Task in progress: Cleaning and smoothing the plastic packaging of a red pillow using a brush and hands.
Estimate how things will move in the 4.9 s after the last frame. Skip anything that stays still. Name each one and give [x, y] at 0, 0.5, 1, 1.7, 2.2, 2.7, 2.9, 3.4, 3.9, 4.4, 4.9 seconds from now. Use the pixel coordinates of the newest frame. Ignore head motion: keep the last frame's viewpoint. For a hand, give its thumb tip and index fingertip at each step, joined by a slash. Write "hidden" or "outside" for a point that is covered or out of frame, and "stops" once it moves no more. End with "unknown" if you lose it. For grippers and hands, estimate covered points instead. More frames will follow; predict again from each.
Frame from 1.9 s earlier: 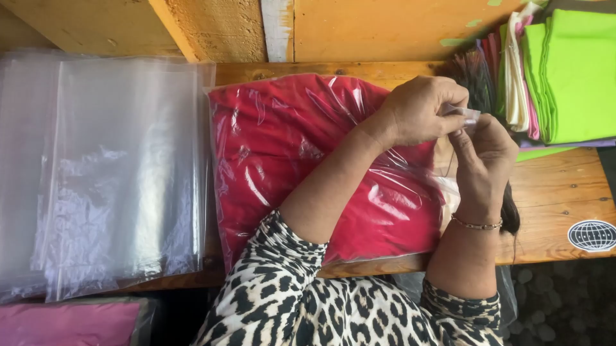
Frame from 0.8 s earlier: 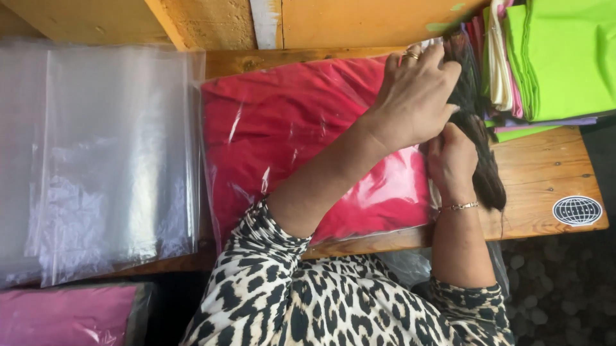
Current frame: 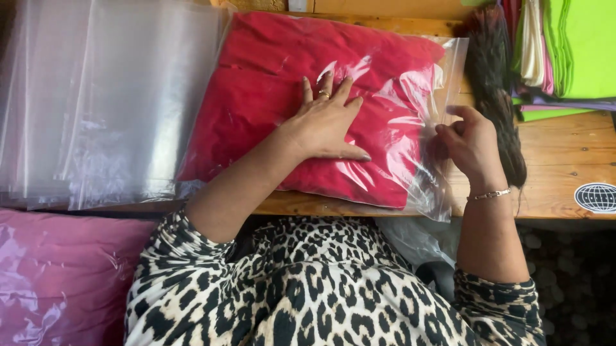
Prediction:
left hand: [370, 161]/[358, 100] [421, 121]/[413, 73] [417, 127]/[420, 81] [416, 131]/[423, 83] [437, 115]/[447, 81] [435, 118]/[445, 90] [436, 116]/[445, 87] [441, 118]/[445, 90] [437, 122]/[438, 79] [440, 119]/[439, 79] [441, 119]/[438, 79]
right hand: [442, 128]/[448, 109] [434, 165]/[436, 173] [441, 164]/[457, 152] [438, 177]/[439, 170] [435, 176]/[433, 174] [432, 178]/[431, 175] [438, 177]/[438, 173] [428, 191]/[452, 170] [444, 194]/[444, 203] [442, 202]/[448, 196] [446, 204]/[450, 186]

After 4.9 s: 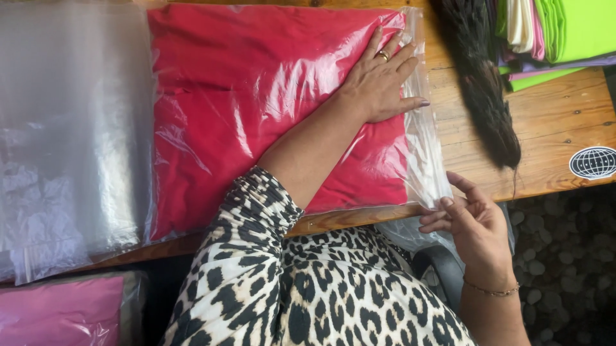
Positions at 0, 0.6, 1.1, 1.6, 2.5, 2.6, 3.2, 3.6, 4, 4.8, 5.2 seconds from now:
left hand: [428, 103]/[420, 55] [429, 104]/[421, 56] [429, 103]/[420, 56] [429, 98]/[422, 56] [427, 91]/[422, 56] [424, 88]/[422, 56] [421, 84]/[422, 56] [417, 82]/[422, 56] [417, 83]/[422, 55] [412, 79]/[424, 42] [410, 79]/[425, 42]
right hand: [444, 201]/[445, 177] [433, 188]/[426, 204] [429, 166]/[431, 182] [433, 157]/[441, 190] [431, 140]/[429, 157] [430, 142]/[431, 158] [429, 131]/[428, 144] [425, 112]/[427, 127] [425, 108]/[429, 130] [424, 77]/[439, 80] [427, 80]/[439, 85]

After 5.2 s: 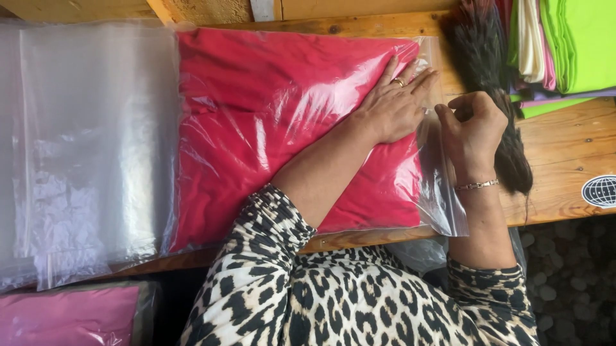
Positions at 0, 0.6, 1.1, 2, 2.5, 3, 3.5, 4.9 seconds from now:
right hand: [439, 107]/[452, 112] [436, 112]/[449, 116] [428, 110]/[436, 120] [442, 101]/[435, 109] [434, 107]/[446, 124] [432, 113]/[449, 117] [433, 111]/[453, 110] [441, 89]/[441, 100]

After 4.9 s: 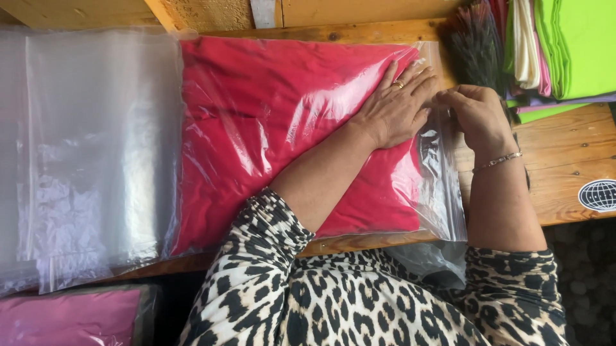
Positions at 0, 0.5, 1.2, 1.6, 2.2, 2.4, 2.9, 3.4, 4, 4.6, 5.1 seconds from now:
left hand: [430, 110]/[437, 76] [429, 112]/[437, 77] [428, 111]/[437, 75] [427, 110]/[440, 64] [427, 110]/[439, 62] [426, 109]/[440, 62] [428, 111]/[445, 62] [435, 114]/[455, 61] [436, 117]/[455, 62] [448, 72]/[462, 57] [427, 71]/[415, 74]
right hand: [439, 95]/[439, 106] [437, 92]/[440, 103] [432, 87]/[434, 101] [434, 75]/[436, 88] [433, 65]/[434, 82] [433, 68]/[443, 83] [433, 61]/[433, 79] [444, 57]/[438, 75] [443, 58]/[447, 77] [441, 58]/[437, 59] [421, 85]/[425, 87]

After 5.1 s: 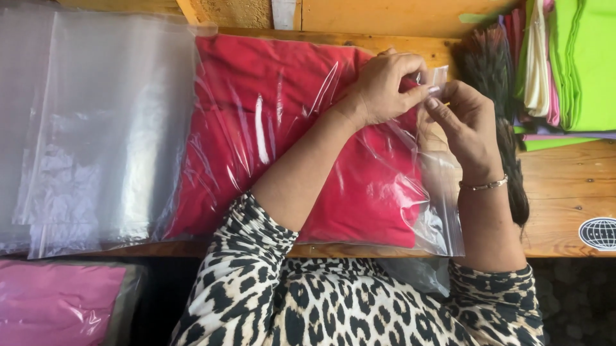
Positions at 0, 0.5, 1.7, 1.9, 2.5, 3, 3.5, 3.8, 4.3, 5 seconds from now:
left hand: [433, 87]/[421, 89] [432, 64]/[422, 74] [423, 56]/[420, 55] [434, 78]/[417, 39] [440, 91]/[424, 96] [436, 99]/[420, 95] [433, 94]/[419, 91] [443, 106]/[442, 71] [428, 103]/[437, 68] [422, 80]/[417, 48]
right hand: [426, 101]/[430, 103] [424, 103]/[428, 113] [421, 122]/[425, 130] [431, 114]/[426, 124] [430, 110]/[435, 116] [434, 111]/[438, 116] [435, 113]/[439, 121] [437, 112]/[440, 120] [430, 123]/[437, 129] [431, 135]/[433, 145]

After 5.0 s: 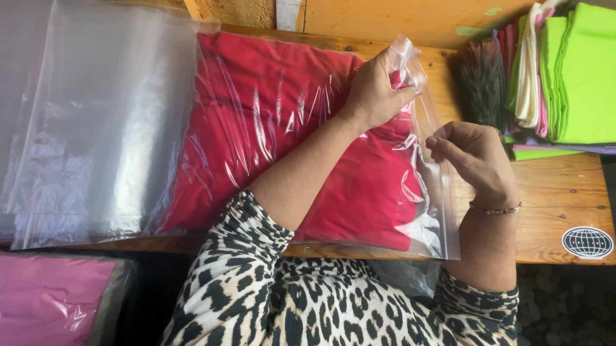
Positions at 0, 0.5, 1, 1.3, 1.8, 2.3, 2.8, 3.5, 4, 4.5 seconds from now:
left hand: [421, 87]/[418, 56] [420, 87]/[413, 52] [417, 81]/[404, 46] [433, 82]/[405, 17] [408, 115]/[402, 77] [377, 143]/[367, 94] [422, 112]/[443, 94] [446, 130]/[441, 95] [439, 141]/[437, 93] [434, 121]/[442, 97]
right hand: [428, 140]/[430, 149] [427, 140]/[431, 151] [429, 146]/[428, 160] [421, 161]/[433, 179] [421, 162]/[434, 180] [433, 185]/[435, 202] [436, 205]/[443, 227] [441, 207]/[453, 236] [435, 243]/[443, 268] [446, 173]/[451, 148]

